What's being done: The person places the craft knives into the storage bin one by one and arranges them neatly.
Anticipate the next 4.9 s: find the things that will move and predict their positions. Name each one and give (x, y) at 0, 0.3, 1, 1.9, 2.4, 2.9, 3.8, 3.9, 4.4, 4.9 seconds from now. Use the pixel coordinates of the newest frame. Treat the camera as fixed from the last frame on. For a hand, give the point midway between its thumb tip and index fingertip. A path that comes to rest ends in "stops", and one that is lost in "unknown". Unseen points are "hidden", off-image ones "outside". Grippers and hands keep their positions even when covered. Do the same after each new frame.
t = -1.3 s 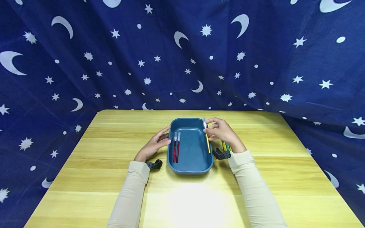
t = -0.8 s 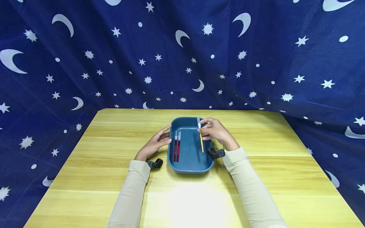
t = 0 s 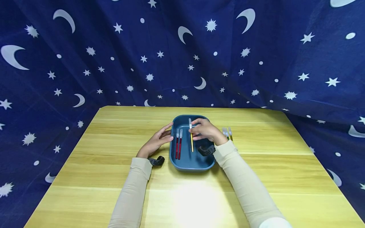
gold craft knife with clear cap: (191, 136) (190, 137) (185, 143) stops
right hand: (194, 128) (192, 130) (188, 135) (185, 138) (186, 137) (186, 132) (196, 127) (197, 127) (204, 130) (212, 128)

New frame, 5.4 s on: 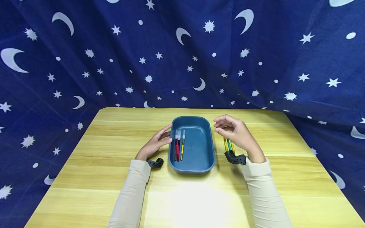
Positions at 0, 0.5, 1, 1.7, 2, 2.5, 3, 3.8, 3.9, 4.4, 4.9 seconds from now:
gold craft knife with clear cap: (233, 144) (233, 144) (233, 144) (233, 144) (233, 144) (232, 143) (232, 142) (233, 137) (232, 136) (228, 135) (224, 134)
right hand: (220, 127) (229, 124) (233, 125) (237, 130) (237, 133) (235, 136) (236, 137) (237, 130) (237, 129) (232, 126) (227, 126)

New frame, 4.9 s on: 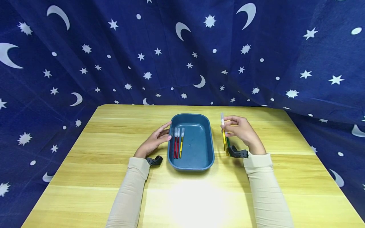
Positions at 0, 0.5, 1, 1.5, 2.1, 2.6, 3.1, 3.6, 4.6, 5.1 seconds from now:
gold craft knife with clear cap: (224, 132) (219, 133) (214, 135) (211, 137) (203, 137) (195, 139) (190, 141) (188, 140) (182, 142) (182, 142)
right hand: (227, 124) (222, 124) (216, 126) (213, 128) (204, 128) (197, 130) (192, 133) (191, 132) (186, 136) (186, 136)

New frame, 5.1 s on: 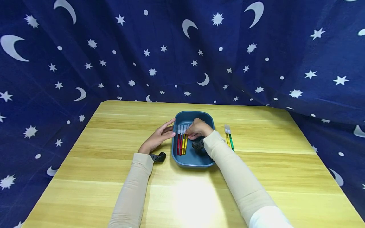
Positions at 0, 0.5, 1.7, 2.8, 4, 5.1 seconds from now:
right hand: (190, 134) (192, 130) (211, 122) (233, 117) (234, 126) (235, 130)

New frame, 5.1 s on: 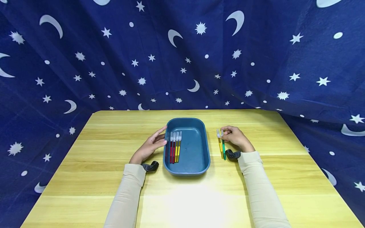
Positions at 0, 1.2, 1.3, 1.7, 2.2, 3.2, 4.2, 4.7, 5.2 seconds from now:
green craft knife with clear cap: (224, 145) (224, 139) (224, 139) (222, 138) (215, 139) (199, 142) (188, 144) (184, 143) (182, 145)
right hand: (226, 134) (227, 127) (227, 126) (223, 124) (217, 124) (198, 128) (189, 131) (187, 130) (186, 134)

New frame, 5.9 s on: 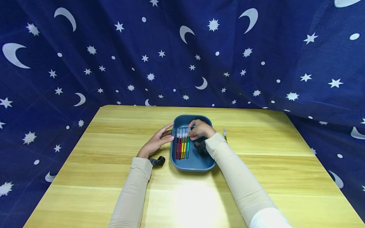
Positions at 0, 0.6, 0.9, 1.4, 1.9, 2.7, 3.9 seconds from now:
right hand: (192, 133) (192, 129) (191, 128) (196, 125) (204, 122) (218, 119) (229, 123)

